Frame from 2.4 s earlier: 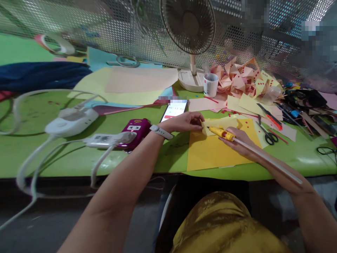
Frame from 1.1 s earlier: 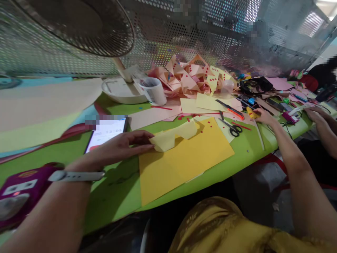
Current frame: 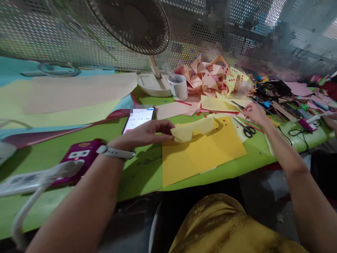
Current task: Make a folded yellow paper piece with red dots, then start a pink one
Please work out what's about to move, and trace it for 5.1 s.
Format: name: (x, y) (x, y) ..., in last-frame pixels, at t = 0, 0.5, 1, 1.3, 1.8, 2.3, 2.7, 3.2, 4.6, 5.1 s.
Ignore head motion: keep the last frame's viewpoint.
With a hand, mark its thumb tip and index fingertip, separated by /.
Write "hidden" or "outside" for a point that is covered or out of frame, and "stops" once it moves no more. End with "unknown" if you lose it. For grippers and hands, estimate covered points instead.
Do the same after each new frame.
metal tweezers: hidden (246, 106) (241, 110) (239, 109) (234, 108) (237, 110) (236, 111) (233, 111) stops
right hand: (243, 113)/(244, 111) (254, 93)/(251, 92) (235, 107)/(238, 113) (230, 104)/(231, 110) (230, 101)/(231, 109) (230, 104)/(230, 106) (227, 109)/(228, 113) (226, 107)/(228, 109) stops

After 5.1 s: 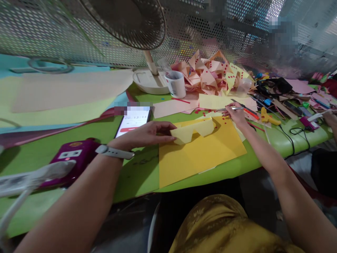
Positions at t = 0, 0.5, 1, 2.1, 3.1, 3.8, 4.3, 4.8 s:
folded pale yellow paper: (193, 130) (193, 130) (194, 131) (187, 135) stops
metal tweezers: (232, 109) (233, 108) (224, 113) (199, 132) stops
right hand: (224, 104)/(228, 106) (226, 105)/(230, 103) (211, 109)/(216, 105) (185, 132)/(185, 125) stops

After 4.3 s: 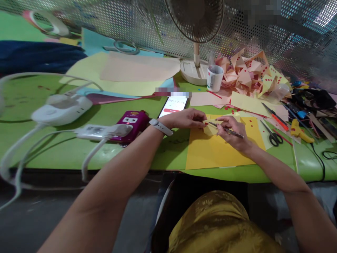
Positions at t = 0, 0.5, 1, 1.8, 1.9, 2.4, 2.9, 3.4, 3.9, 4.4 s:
metal tweezers: (226, 129) (226, 130) (226, 130) (226, 128) (227, 128) (227, 128) (228, 126) (235, 123) (238, 122) (240, 121)
right hand: (216, 127)/(215, 120) (216, 127)/(214, 120) (216, 128)/(214, 121) (216, 126)/(216, 120) (216, 126)/(216, 120) (216, 126)/(216, 120) (217, 125)/(218, 119) (224, 118)/(226, 113) (225, 116)/(228, 112) (227, 116)/(229, 112)

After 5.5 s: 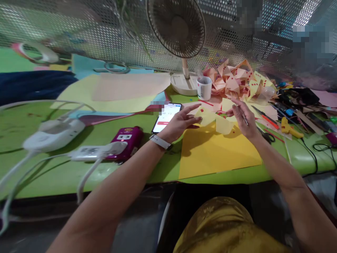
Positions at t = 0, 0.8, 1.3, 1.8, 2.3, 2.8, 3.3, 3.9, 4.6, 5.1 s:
folded pale yellow paper: (215, 119) (201, 104) (201, 103) (207, 105) (208, 105) (208, 106) (208, 107) stops
metal tweezers: (243, 116) (243, 129) stops
small red dot decoration: (202, 110) (185, 98) (185, 97) (190, 99) (192, 100) (193, 100) stops
left hand: (202, 119)/(201, 105) (188, 106)/(184, 97) (189, 105)/(185, 98) (193, 108)/(189, 101) (195, 109)/(192, 103) stops
right hand: (232, 109)/(227, 101) (264, 127)/(263, 128) (285, 134)/(289, 126) (237, 123)/(240, 109) (219, 117)/(211, 117) (223, 109)/(215, 125) (216, 120)/(215, 120) (218, 110)/(214, 121) (216, 115)/(213, 119) (213, 117)/(216, 117)

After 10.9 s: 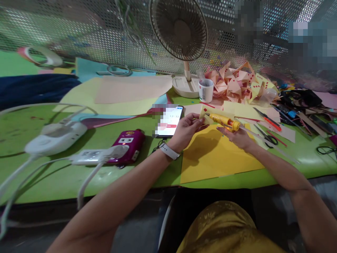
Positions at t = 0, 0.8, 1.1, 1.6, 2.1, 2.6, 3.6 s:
folded pale yellow paper: (216, 115) (214, 113) (214, 112) (211, 111) (207, 108) stops
yellow hot glue gun: (226, 123) (231, 128) (264, 123) (278, 123) (281, 124) stops
metal tweezers: (246, 137) (246, 137) (246, 137) (246, 137) (245, 137) (250, 124) (242, 118)
small red dot decoration: (205, 110) (203, 109) (201, 107) (197, 105) (192, 104) stops
left hand: (207, 119)/(202, 119) (205, 118)/(199, 118) (203, 116)/(196, 116) (200, 114)/(193, 115) (197, 111)/(189, 112) (193, 111)/(187, 111) (193, 112)/(188, 111)
right hand: (217, 128)/(216, 126) (226, 132)/(231, 131) (260, 128)/(262, 121) (277, 130)/(276, 120) (245, 142)/(244, 145) (246, 121)/(247, 123) (236, 112)/(239, 115)

